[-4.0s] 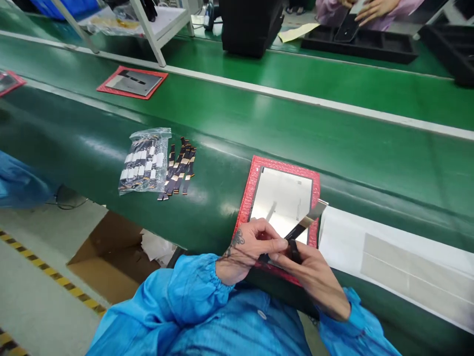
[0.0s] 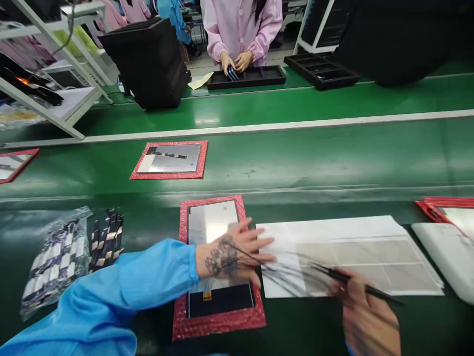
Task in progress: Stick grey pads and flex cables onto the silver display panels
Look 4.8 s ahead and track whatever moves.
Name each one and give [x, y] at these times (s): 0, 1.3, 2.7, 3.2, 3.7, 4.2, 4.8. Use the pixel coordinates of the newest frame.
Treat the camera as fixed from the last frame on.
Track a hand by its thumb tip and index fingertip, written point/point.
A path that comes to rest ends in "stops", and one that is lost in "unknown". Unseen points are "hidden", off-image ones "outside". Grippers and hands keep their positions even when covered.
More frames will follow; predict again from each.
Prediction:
black tweezers: [355, 284] [356, 281] outside [283, 343] [293, 321] [286, 305] [286, 304]
grey adhesive pad: [326, 280] [326, 280] [273, 332] [220, 318] [232, 300] [232, 293] [233, 293]
white backing sheet with grey pads: [348, 265] [315, 253] stops
left hand: [260, 272]/[269, 252] [297, 274]/[308, 249] [297, 238]/[313, 236] [194, 315]/[197, 323] [206, 303]/[205, 278] [209, 297]/[208, 275] [210, 297]/[210, 274]
right hand: [344, 269]/[335, 269] [330, 270]/[345, 275] [323, 340]/[330, 339] [257, 333]/[273, 324] [267, 308]/[282, 306] [266, 296]/[274, 296] [267, 297]/[273, 296]

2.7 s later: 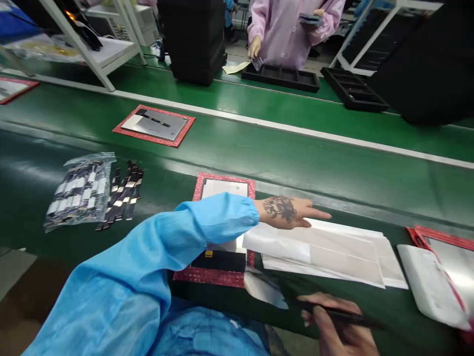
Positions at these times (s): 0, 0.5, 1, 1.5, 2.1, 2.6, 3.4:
black tweezers: [337, 314] [283, 286] [287, 282] [277, 275] stops
grey adhesive pad: [265, 289] [215, 267] [226, 260] [230, 257] stops
left hand: [302, 224]/[316, 226] [207, 256]/[202, 268] [212, 255]/[212, 238] [210, 255]/[213, 238] [211, 256]/[214, 238] [211, 256]/[215, 240] [212, 255]/[216, 243]
right hand: [311, 296]/[315, 299] [261, 277]/[274, 276] [267, 268]/[277, 273] [262, 265]/[267, 268] stops

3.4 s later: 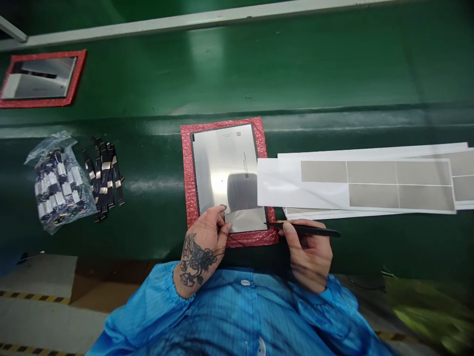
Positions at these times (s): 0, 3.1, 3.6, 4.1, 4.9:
black tweezers: [307, 229] hidden [208, 266] [218, 233] [229, 201]
black flex cable: hidden [79, 163] [193, 243] [210, 211] [228, 176]
left hand: [224, 221]/[225, 209] [86, 175]/[81, 185] [204, 244]/[209, 250] [204, 230]/[213, 216] [209, 234]/[219, 224]

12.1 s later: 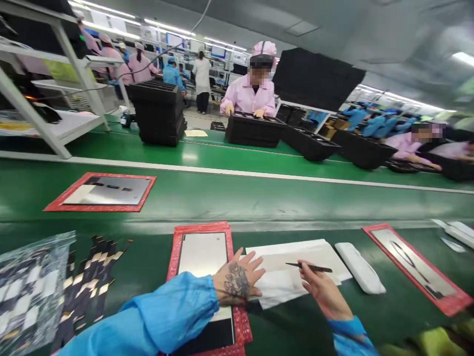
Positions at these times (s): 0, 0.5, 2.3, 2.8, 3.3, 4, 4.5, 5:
black tweezers: [305, 286] [305, 263] [275, 254] hidden hidden [260, 332] stops
grey adhesive pad: [276, 262] [276, 262] [235, 264] [218, 291] [213, 328] stops
left hand: [263, 295]/[265, 272] [277, 308]/[281, 279] [218, 293]/[211, 297] [197, 292]/[195, 300] [194, 320]/[192, 330] [193, 323]/[192, 330] [194, 323]/[194, 331] [193, 323]/[196, 329]

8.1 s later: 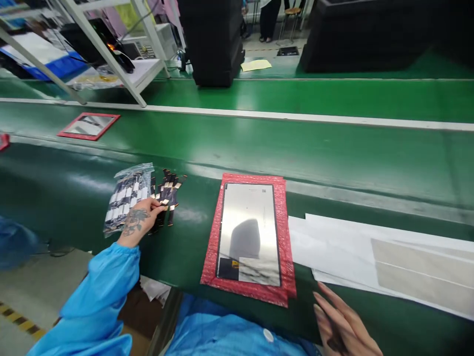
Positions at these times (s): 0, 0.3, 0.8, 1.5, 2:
black tweezers: [335, 334] [351, 338] [266, 254] [251, 248] [247, 252]
black flex cable: [159, 201] [156, 198] [258, 224] [256, 228] [252, 226]
left hand: [166, 203]/[160, 208] [162, 203]/[155, 210] [254, 252]/[247, 262] [227, 275]/[237, 268] [225, 276]/[237, 270]
right hand: [325, 318]/[313, 294] [325, 304]/[314, 292] [240, 270]/[249, 272] [244, 249]/[239, 254] [243, 254]/[246, 263]

